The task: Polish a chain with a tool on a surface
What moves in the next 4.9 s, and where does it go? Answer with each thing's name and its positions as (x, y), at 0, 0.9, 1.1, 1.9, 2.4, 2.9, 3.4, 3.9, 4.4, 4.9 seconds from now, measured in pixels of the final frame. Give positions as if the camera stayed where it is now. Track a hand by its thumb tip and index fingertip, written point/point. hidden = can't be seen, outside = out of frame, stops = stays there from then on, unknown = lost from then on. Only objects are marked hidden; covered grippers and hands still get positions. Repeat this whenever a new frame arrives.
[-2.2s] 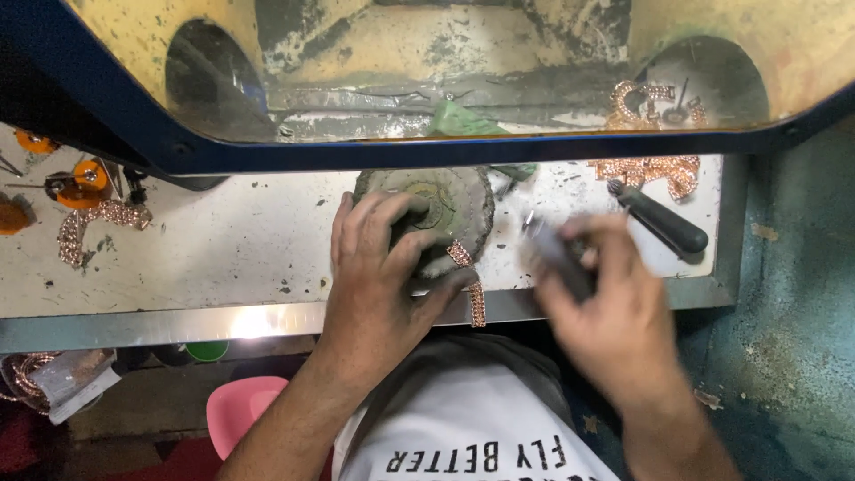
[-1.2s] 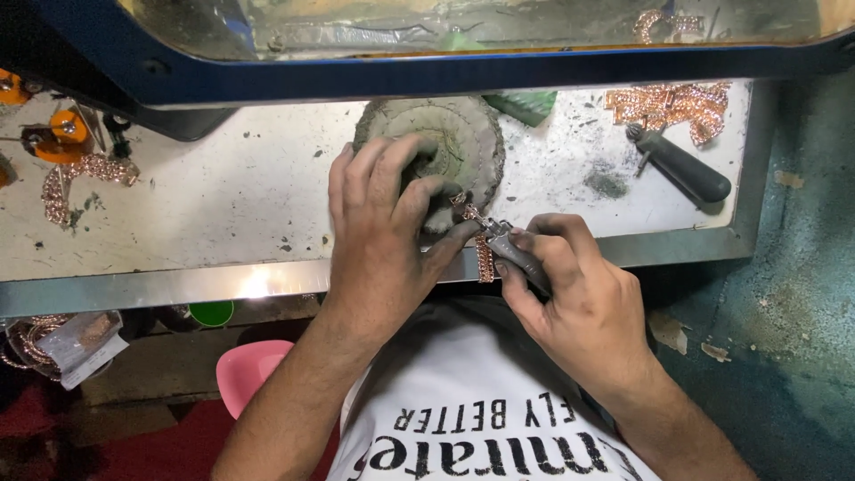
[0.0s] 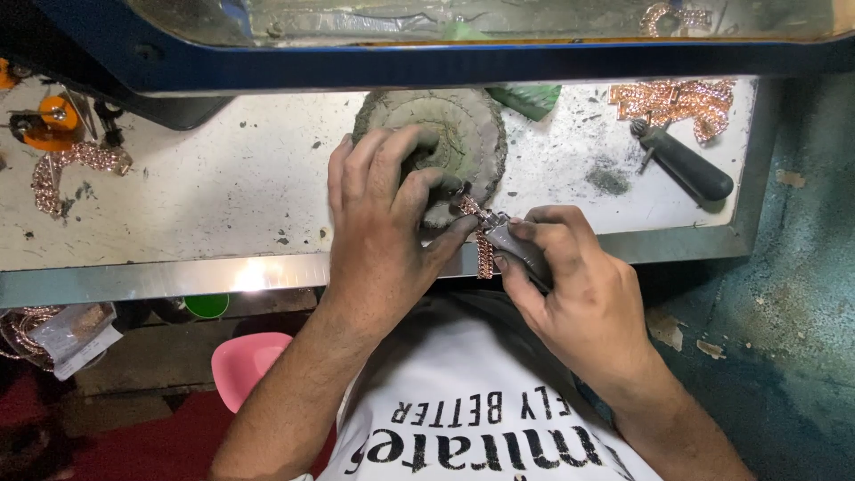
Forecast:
grey rotary polishing handpiece: (518, 247) (530, 251) (525, 254) (546, 244) (539, 241) (566, 222) (604, 200) (582, 196) (555, 165) (543, 141)
wide rose-gold chain bracelet: (482, 235) (481, 234) (482, 233) (481, 226) (481, 238) (511, 242) (470, 209) (449, 198) (427, 173) (387, 154)
left hand: (478, 220)/(445, 181) (479, 224)/(444, 179) (476, 228)/(444, 180) (473, 221)/(444, 189) (474, 240)/(458, 216) (516, 256)/(499, 228) (409, 261)/(400, 230) (365, 244)/(369, 222) (316, 201)/(336, 191) (291, 190)/(297, 162)
right hand: (507, 259)/(523, 225) (515, 264)/(537, 234) (510, 269)/(526, 234) (529, 261)/(549, 219) (495, 272)/(528, 200) (522, 241)/(513, 201) (557, 211)/(554, 200) (541, 209)/(538, 196) (518, 192)/(531, 161) (515, 172)/(513, 122)

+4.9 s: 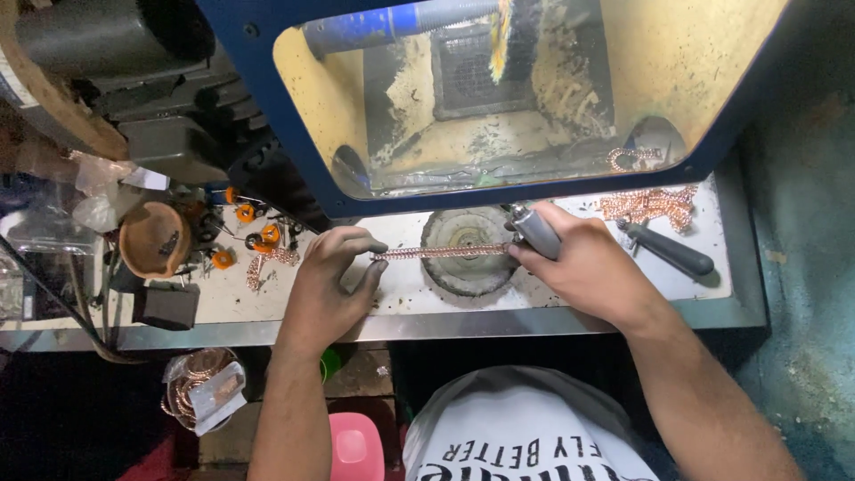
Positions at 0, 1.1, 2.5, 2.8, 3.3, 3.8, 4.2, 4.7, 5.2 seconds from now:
grey rotary polishing handpiece: (536, 231) (691, 297) (757, 280) (746, 279) (708, 247) (663, 259) (592, 260) (590, 244) (599, 243)
wide rose-gold chain bracelet: (445, 251) (265, 289) stops
wide rose-gold chain bracelet: hidden hidden hidden (664, 205) (646, 223) (569, 248) (498, 259) stops
left hand: (381, 267)/(386, 249) (389, 329)/(401, 320) (617, 181)/(623, 169) (667, 188)/(660, 179) (630, 231)/(594, 230) (551, 255)/(549, 236) (439, 257)/(440, 242) (427, 267)/(427, 252) (414, 260)/(420, 255)
right hand: (518, 251)/(517, 222) (651, 296)/(655, 262) (722, 276)/(722, 257) (712, 271)/(710, 266) (663, 250)/(681, 221) (628, 263)/(628, 248) (570, 265)/(578, 244) (569, 260)/(571, 236) (563, 258)/(570, 235)

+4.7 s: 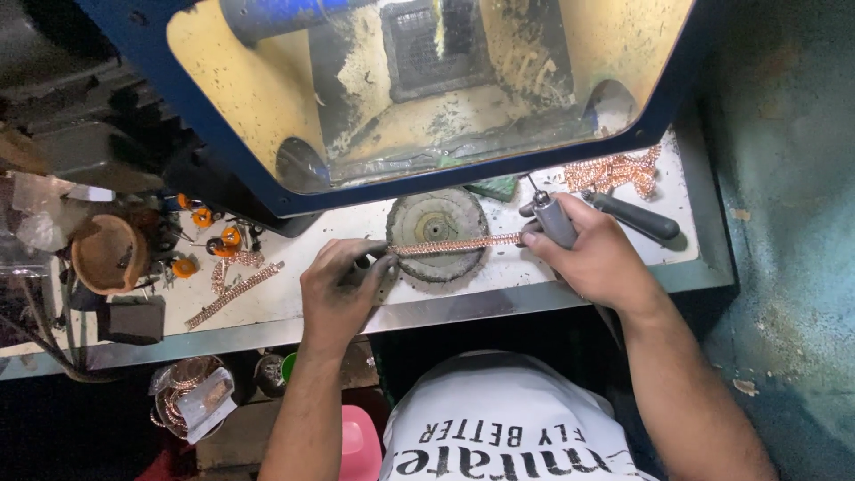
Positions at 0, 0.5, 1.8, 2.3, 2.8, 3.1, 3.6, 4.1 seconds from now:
grey rotary polishing handpiece: (554, 222) (561, 221) (574, 247) (570, 247) (573, 247) (578, 246) (573, 251) (573, 251)
wide rose-gold chain bracelet: (457, 244) (456, 243) (403, 247) stops
left hand: (390, 259)/(388, 245) (376, 254)/(379, 248) (230, 203)/(226, 187) (221, 189)/(202, 175) (326, 331)/(326, 327) (282, 325)/(276, 313) (349, 353)/(358, 348) (351, 358)/(364, 354)
right hand: (534, 239)/(536, 215) (527, 239)/(533, 215) (530, 251)/(546, 216) (534, 257)/(547, 224) (546, 252)/(553, 226) (549, 250)/(559, 224) (544, 254)/(551, 229) (544, 255)/(552, 229)

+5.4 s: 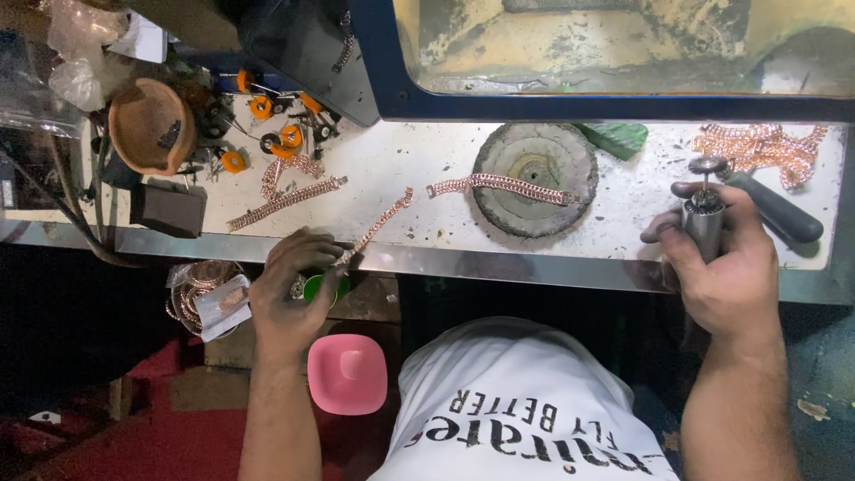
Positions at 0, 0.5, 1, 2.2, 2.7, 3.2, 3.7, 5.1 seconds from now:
grey rotary polishing handpiece: (703, 227) (702, 226) (589, 203) (684, 190) (685, 189) (624, 173) (650, 212) (608, 187)
wide rose-gold chain bracelet: (501, 182) (501, 182) (504, 183) (666, 198) (725, 175) stops
narrow rose-gold chain bracelet: (370, 232) (376, 221) (366, 219) (497, 198) (517, 196) (505, 196) stops
left hand: (343, 264)/(334, 263) (371, 234)/(360, 212) (413, 212)/(412, 204) (555, 198)/(564, 186) (560, 203)/(566, 176) (549, 200)/(561, 182) (549, 204)/(568, 184) (548, 196)/(559, 186)
right hand: (662, 222)/(684, 197) (659, 219)/(683, 197) (569, 213)/(578, 166) (661, 196)/(704, 170) (659, 185)/(700, 157) (580, 200)/(637, 143) (614, 221)/(665, 187) (575, 203)/(614, 155)

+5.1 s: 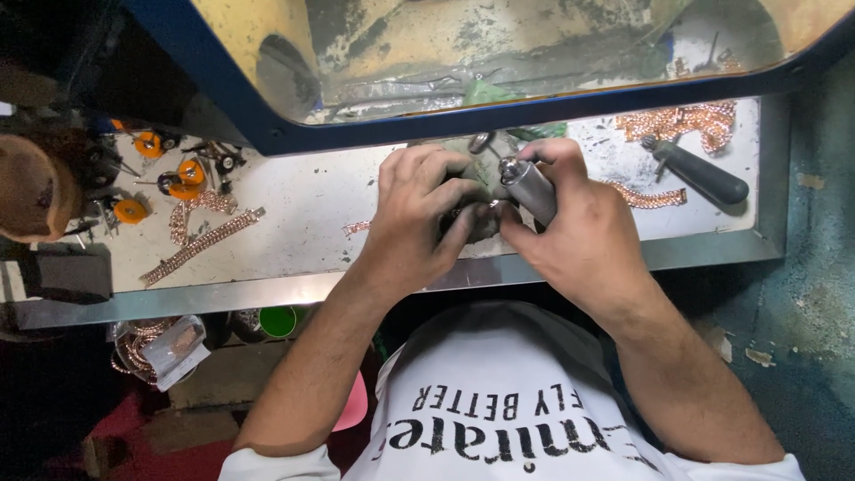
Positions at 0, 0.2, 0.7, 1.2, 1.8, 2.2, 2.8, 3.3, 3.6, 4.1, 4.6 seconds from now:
grey rotary polishing handpiece: (530, 191) (528, 200) (537, 191) (547, 178) (564, 222) (562, 223) (561, 225) (577, 216) (619, 166) (565, 226) (562, 227)
right hand: (501, 211)/(531, 158) (492, 223)/(529, 171) (508, 215)/(534, 159) (508, 206)/(548, 150) (543, 243)/(564, 200) (542, 244)/(564, 202) (542, 243)/(569, 211) (548, 232)/(575, 196) (594, 172)/(630, 143) (542, 241)/(559, 209) (542, 242)/(560, 207)

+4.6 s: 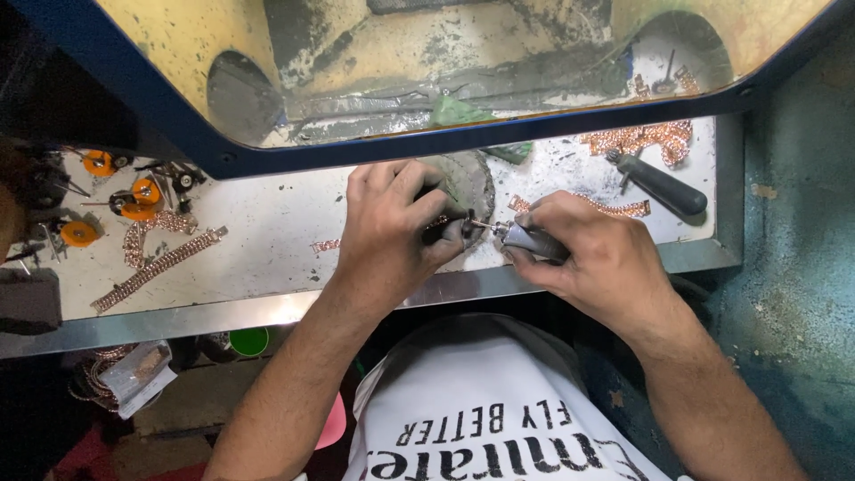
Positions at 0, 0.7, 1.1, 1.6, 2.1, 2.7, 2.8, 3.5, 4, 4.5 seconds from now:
grey rotary polishing handpiece: (533, 242) (546, 230) (534, 242) (643, 235) (646, 242) (617, 231) (617, 229) (589, 187) (574, 180) (576, 184)
narrow rose-gold chain bracelet: (398, 234) (402, 233) (403, 234) (421, 228) (406, 238) (405, 233) (405, 231) (408, 233) (404, 231) (413, 226)
left hand: (449, 226)/(449, 213) (451, 221)/(452, 216) (453, 222)/(453, 214) (435, 253)/(432, 208) (389, 267)/(374, 243) (452, 232)/(454, 213) (453, 230)/(454, 210) (447, 230)/(440, 205) (450, 232)/(451, 208) (452, 228)/(450, 203)
right hand: (513, 256)/(530, 222) (518, 244)/(540, 209) (505, 258)/(525, 231) (638, 231)/(664, 211) (640, 234)/(666, 206) (604, 232)/(635, 207) (603, 231)/(634, 208) (569, 192)/(599, 168) (557, 188)/(589, 160) (554, 187)/(591, 158)

